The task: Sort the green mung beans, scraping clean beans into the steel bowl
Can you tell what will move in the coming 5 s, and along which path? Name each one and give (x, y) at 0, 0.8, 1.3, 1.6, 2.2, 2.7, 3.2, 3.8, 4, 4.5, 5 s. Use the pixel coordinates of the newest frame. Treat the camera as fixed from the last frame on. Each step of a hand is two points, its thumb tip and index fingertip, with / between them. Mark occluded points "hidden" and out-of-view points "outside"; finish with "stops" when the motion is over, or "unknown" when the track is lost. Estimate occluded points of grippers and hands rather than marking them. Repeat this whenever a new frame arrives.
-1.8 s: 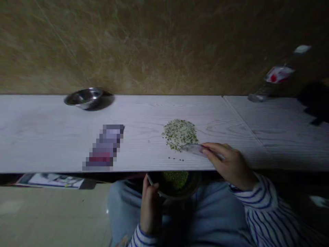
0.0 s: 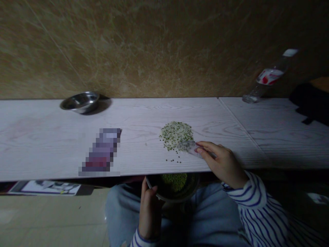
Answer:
clear plastic protractor: (191, 148) (190, 150) (190, 152) (190, 155) (187, 157) (186, 157) (187, 154) (188, 151) (182, 155) (174, 159) (197, 147)
left hand: (155, 184)/(151, 171) (154, 183)/(151, 171) (154, 183)/(151, 171) (154, 183)/(151, 171) (154, 183)/(151, 171) (154, 183)/(150, 171) (154, 183)/(151, 171) (154, 183)/(150, 171) (153, 185)/(149, 171) (151, 190)/(148, 172) (154, 193)/(150, 174)
right hand: (200, 149)/(194, 145) (198, 151)/(193, 146) (201, 153)/(196, 149) (200, 155)/(194, 151) (198, 157)/(192, 152) (196, 157)/(191, 153) (197, 154)/(191, 149) (197, 151)/(192, 146) (192, 154)/(187, 150) (184, 157)/(177, 154) (203, 149)/(200, 144)

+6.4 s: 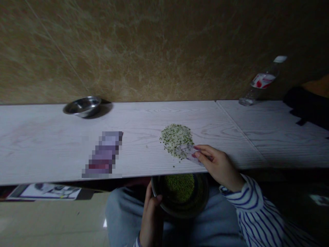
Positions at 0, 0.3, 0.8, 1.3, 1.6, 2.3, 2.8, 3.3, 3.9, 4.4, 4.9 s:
clear plastic protractor: (191, 153) (192, 153) (191, 156) (193, 157) (196, 160) (196, 163) (199, 165) (199, 162) (195, 164) (194, 164) (192, 163)
right hand: (195, 153)/(191, 148) (199, 153)/(195, 149) (198, 157)/(194, 152) (201, 159)/(196, 153) (205, 160)/(203, 155) (207, 164)/(203, 160) (210, 166)/(205, 162) (209, 163)/(205, 158) (206, 164)/(200, 159) (205, 162)/(199, 160) (202, 162)/(196, 160)

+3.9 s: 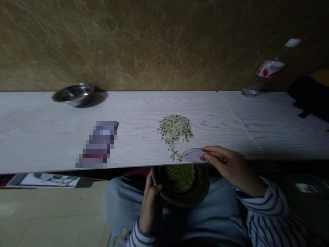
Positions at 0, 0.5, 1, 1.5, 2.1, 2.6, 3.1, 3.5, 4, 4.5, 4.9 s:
clear plastic protractor: (193, 155) (192, 154) (190, 154) (188, 147) (187, 154) (186, 153) (183, 152) (181, 150) (181, 142) (179, 142) (182, 153)
right hand: (204, 155)/(199, 150) (203, 153)/(197, 151) (200, 153)/(194, 151) (199, 145)/(192, 143) (198, 150)/(191, 149) (197, 149)/(190, 148) (193, 149)/(187, 147) (192, 148)/(185, 146) (191, 142)/(186, 138) (188, 142)/(182, 139) (194, 153)/(188, 148)

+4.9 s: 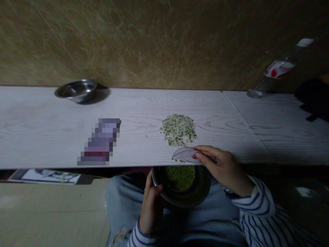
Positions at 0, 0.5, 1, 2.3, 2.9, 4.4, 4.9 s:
clear plastic protractor: (185, 154) (179, 161) (198, 135) (182, 113) (181, 126) (182, 139) (202, 145)
right hand: (198, 154)/(191, 149) (190, 159)/(183, 155) (205, 138)/(202, 133) (188, 113)/(184, 111) (187, 126)/(183, 123) (189, 140)/(185, 136) (210, 145)/(206, 142)

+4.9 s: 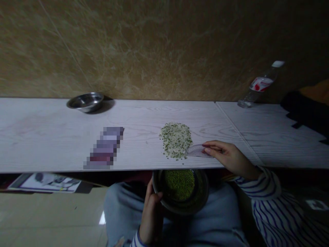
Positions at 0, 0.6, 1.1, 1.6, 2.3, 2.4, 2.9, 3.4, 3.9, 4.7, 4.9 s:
clear plastic protractor: (197, 150) (196, 153) (193, 154) (187, 154) (183, 152) (181, 152) (179, 150) (177, 152) (180, 153) (191, 158) (190, 157)
left hand: (160, 190)/(158, 174) (162, 188)/(160, 172) (161, 189)/(159, 172) (159, 190)/(157, 172) (158, 189)/(156, 172) (158, 189)/(155, 171) (157, 190)/(154, 170) (156, 190)/(152, 170) (157, 190)/(153, 170) (162, 189)/(159, 171) (162, 189)/(159, 171)
right hand: (203, 150)/(200, 147) (204, 153)/(200, 150) (200, 153)/(195, 150) (194, 153)/(189, 150) (191, 151)/(185, 148) (189, 151)/(184, 147) (187, 151)/(183, 147) (185, 151)/(179, 148) (188, 152)/(183, 149) (197, 157)/(194, 154) (197, 158)/(192, 154)

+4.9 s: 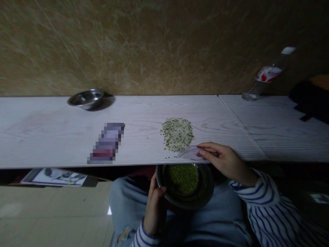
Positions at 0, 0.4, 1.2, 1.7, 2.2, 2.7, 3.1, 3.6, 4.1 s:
clear plastic protractor: (191, 152) (187, 151) (180, 151) (175, 151) (181, 147) (182, 147) (179, 146) (179, 146) (172, 146)
steel bowl of green mung beans: (185, 184) (182, 184) (181, 185) (179, 184) (177, 183) (175, 184) stops
left hand: (164, 184)/(161, 166) (162, 184)/(159, 166) (161, 185)/(159, 166) (159, 184)/(157, 167) (156, 184)/(154, 167) (154, 184)/(152, 167) stops
right hand: (198, 153)/(193, 149) (194, 150)/(189, 146) (188, 149)/(183, 146) (184, 151)/(178, 147) (189, 148)/(184, 143) (188, 148)/(185, 143) (186, 148)/(183, 143) (186, 147)/(182, 142) (179, 146)/(174, 142)

